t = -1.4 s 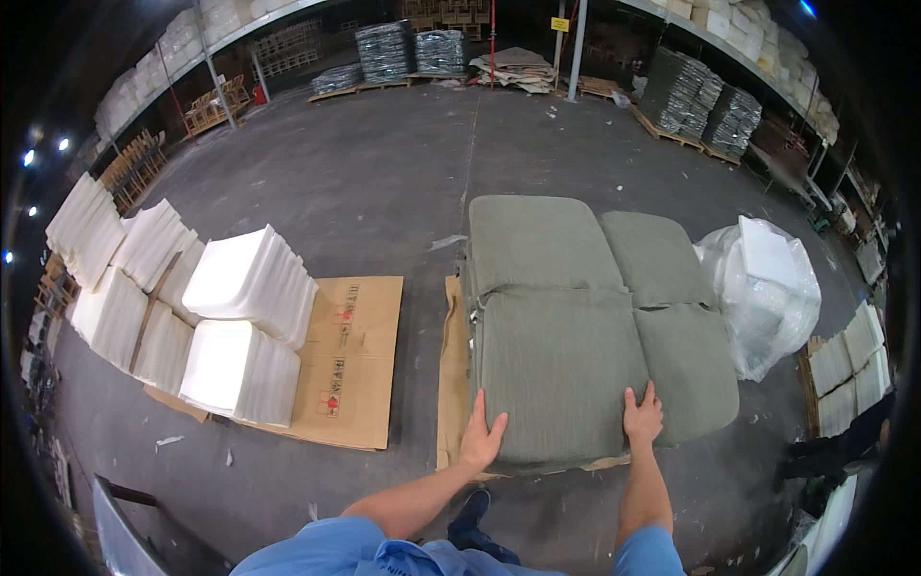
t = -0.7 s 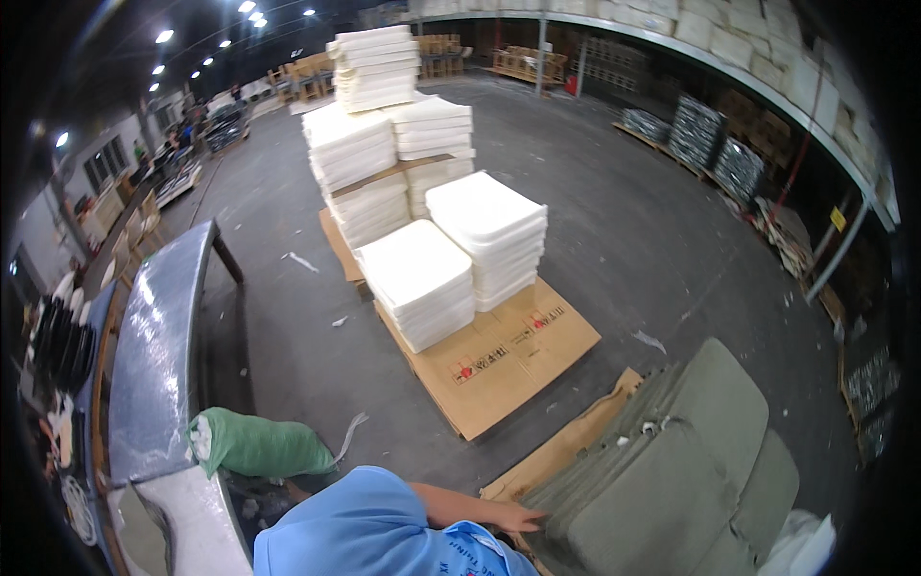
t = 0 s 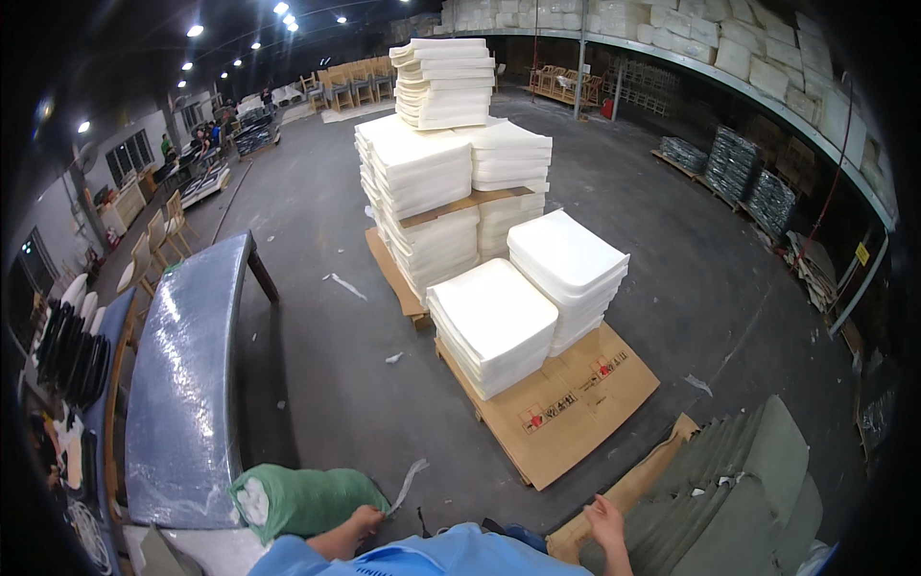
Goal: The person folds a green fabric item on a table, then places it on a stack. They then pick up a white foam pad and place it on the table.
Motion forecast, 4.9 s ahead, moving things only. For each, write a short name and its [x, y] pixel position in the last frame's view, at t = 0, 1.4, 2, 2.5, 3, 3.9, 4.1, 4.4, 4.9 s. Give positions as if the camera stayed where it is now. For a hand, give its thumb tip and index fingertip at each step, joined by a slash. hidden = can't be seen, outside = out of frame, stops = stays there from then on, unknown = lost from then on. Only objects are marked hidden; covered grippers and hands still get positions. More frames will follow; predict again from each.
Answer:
white foam pad: [566, 251] [562, 234] [537, 215] [458, 256] [336, 323] outside outside outside outside
left hand: [388, 513]/[386, 517] [364, 380]/[362, 391] [376, 405]/[375, 419] [419, 463]/[426, 475] [378, 532]/[368, 536] outside outside outside outside
right hand: [591, 508]/[602, 498] [559, 255]/[549, 270] [543, 219]/[550, 229] [509, 226]/[525, 221] [418, 301]/[419, 287] outside outside outside outside/[267, 573]

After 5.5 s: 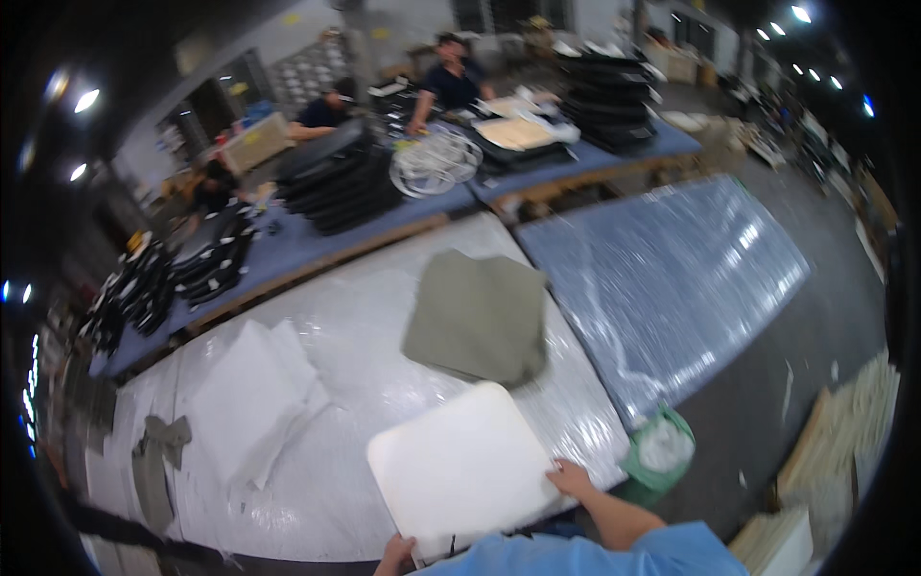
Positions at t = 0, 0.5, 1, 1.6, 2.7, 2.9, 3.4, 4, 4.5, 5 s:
left hand: [420, 532]/[409, 523] [449, 565]/[429, 567] [457, 565]/[449, 563] [493, 549]/[482, 543] [477, 560]/[469, 556] [484, 559]/[476, 553] outside outside [498, 575]/[490, 568] [636, 446]/[633, 435]
right hand: [541, 474]/[552, 460] [625, 481]/[624, 477] [659, 412]/[660, 411] [641, 438]/[641, 422] [681, 423]/[680, 415] [672, 428]/[676, 414] [622, 478]/[622, 480] [669, 440]/[667, 422] [672, 449]/[671, 439] [656, 454]/[648, 455]

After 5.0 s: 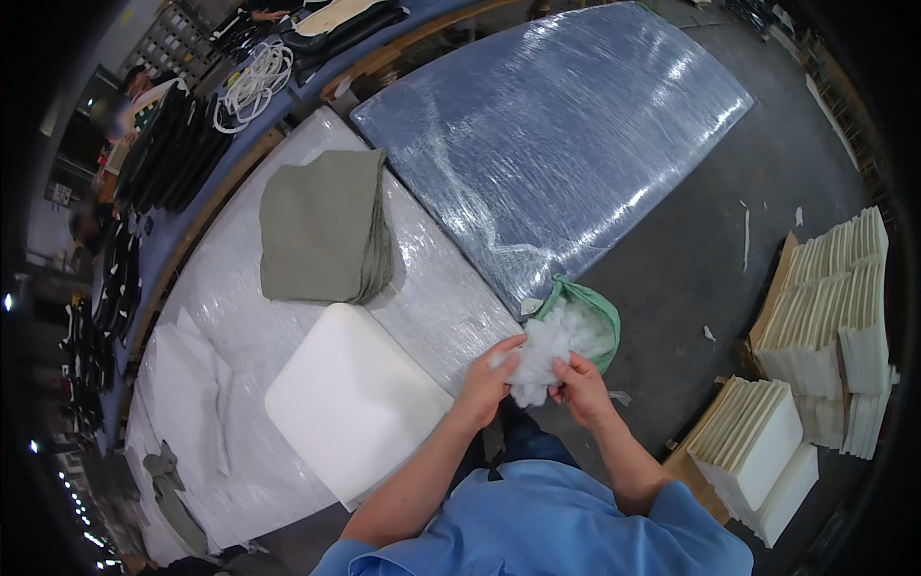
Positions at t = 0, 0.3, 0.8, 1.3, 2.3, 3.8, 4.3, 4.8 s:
white fiber stuffing clump: [538, 360] [530, 371] [506, 404] [555, 340] hidden hidden hidden hidden
white fiber batting piece: hidden hidden hidden hidden hidden [605, 336] [582, 338] [566, 345]
left hand: [518, 357]/[520, 336] [484, 351]/[505, 343] [494, 366]/[494, 364] [438, 334]/[415, 317] [425, 317]/[401, 298] unknown
right hand: [557, 360]/[548, 360] [577, 344]/[564, 340] [514, 420]/[507, 394] [555, 346]/[552, 332] [560, 356]/[557, 350] [624, 351]/[612, 342] [602, 336]/[594, 333] [586, 330]/[582, 331]

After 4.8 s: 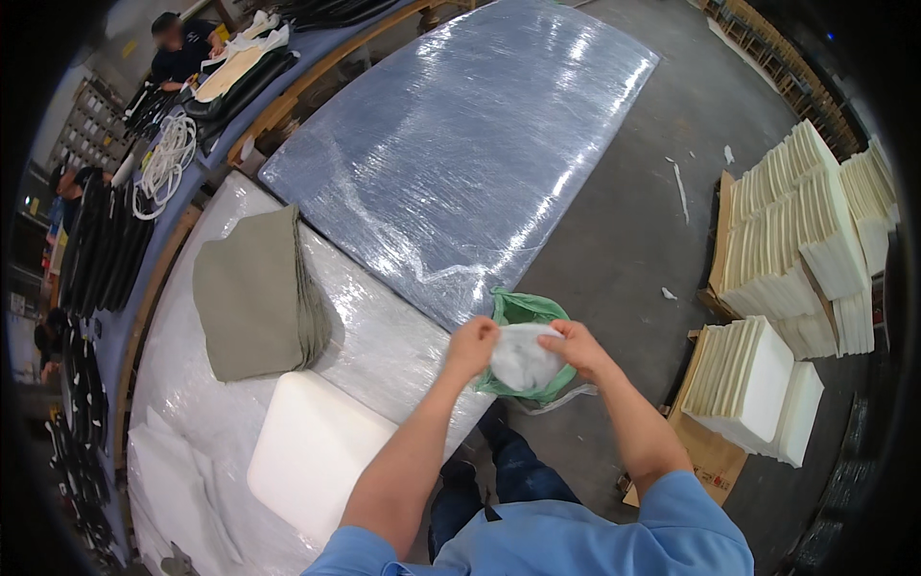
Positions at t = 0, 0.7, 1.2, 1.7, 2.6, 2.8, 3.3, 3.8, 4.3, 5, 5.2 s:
white fiber batting piece: [524, 356] [481, 345] [471, 350] [461, 351] [430, 408] [447, 393] [427, 446] [397, 442] [380, 470] [352, 501] [356, 509]
left hand: [501, 334]/[494, 321] [459, 303]/[467, 298] [437, 324]/[441, 314] [414, 326]/[410, 315] [386, 441]/[377, 409] [458, 401]/[438, 366] [407, 425]/[407, 398] [398, 444]/[397, 419] [376, 458]/[379, 446] [343, 492]/[352, 477] [351, 493]/[362, 488]
right hand: [540, 336]/[537, 338] [510, 355]/[506, 332] [520, 341]/[518, 328] [487, 403]/[487, 392] [484, 366]/[471, 355] [469, 380]/[457, 371] [499, 356]/[499, 324] [379, 397]/[385, 402] [365, 429]/[359, 409] [322, 490]/[324, 483] [338, 491]/[333, 485]

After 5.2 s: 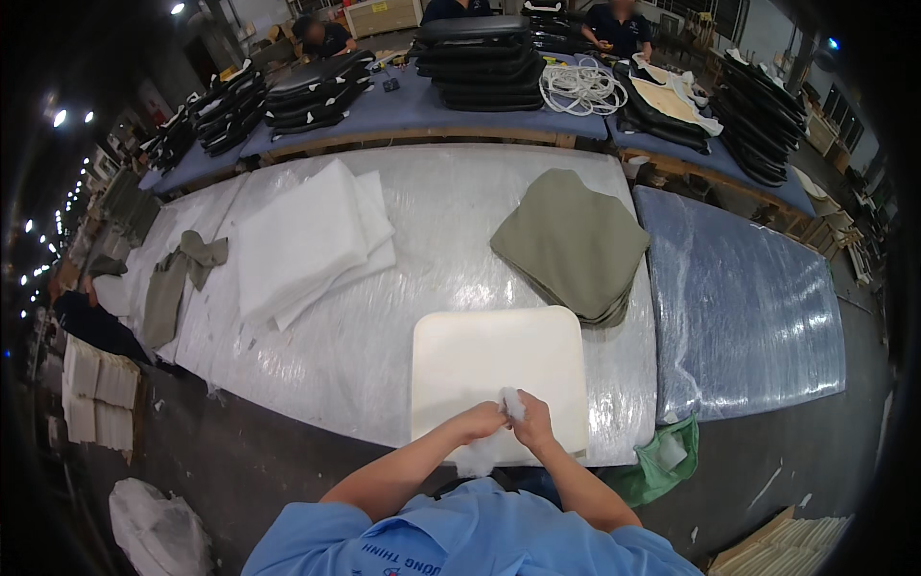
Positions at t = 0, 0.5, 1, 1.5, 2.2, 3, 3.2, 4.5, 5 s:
white foam pad: [498, 374] [500, 386] [499, 402] stops
white fiber batting piece: [492, 429] [408, 447] [407, 452] [514, 418] [477, 449] [516, 366] hidden hidden [522, 364]
left hand: [513, 418]/[512, 423] [423, 401]/[421, 406] [412, 409]/[411, 401] [525, 411]/[527, 411] [490, 415]/[493, 417] [529, 366]/[524, 367] [547, 345]/[532, 345] [558, 365]/[548, 344] [531, 336]/[533, 333]
right hand: [506, 407]/[505, 399] [597, 372]/[609, 382] [579, 398]/[580, 400] [541, 404]/[529, 395] [578, 368]/[582, 365] [573, 349]/[581, 353] [563, 349]/[572, 356] [585, 328]/[578, 332] [569, 336]/[564, 339]

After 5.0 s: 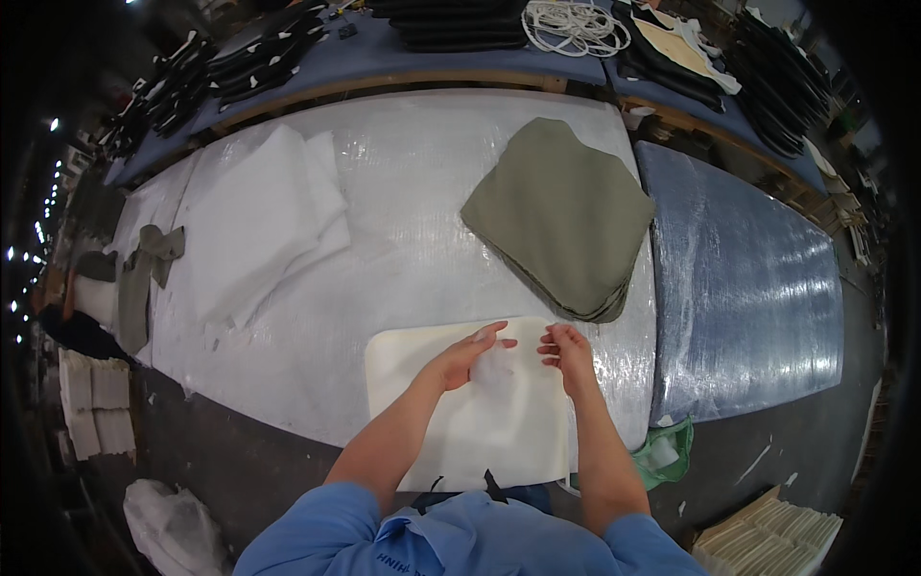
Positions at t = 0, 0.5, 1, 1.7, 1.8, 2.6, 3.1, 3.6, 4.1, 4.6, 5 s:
white fiber batting piece: [492, 367] [482, 395] [493, 406] [478, 422] [496, 419] [455, 403] [476, 408] [443, 397] [501, 426] [542, 432] [548, 431]
left hand: [501, 337]/[506, 325] [483, 408]/[485, 355] [483, 420]/[495, 403] [485, 425]/[482, 420] [490, 426]/[487, 423] [463, 395]/[469, 384] [485, 400]/[498, 408] [455, 405]/[456, 394] [516, 456]/[509, 438] [556, 448]/[559, 431] [560, 453]/[563, 445]
right hand: [549, 330]/[543, 331] [499, 373]/[500, 376] [521, 363]/[519, 363] [503, 376]/[506, 382] [545, 372]/[547, 378] [449, 432]/[449, 426] [467, 425]/[464, 420] [565, 457]/[568, 451] [646, 451]/[666, 434] [654, 429]/[653, 421] [572, 418]/[566, 426]

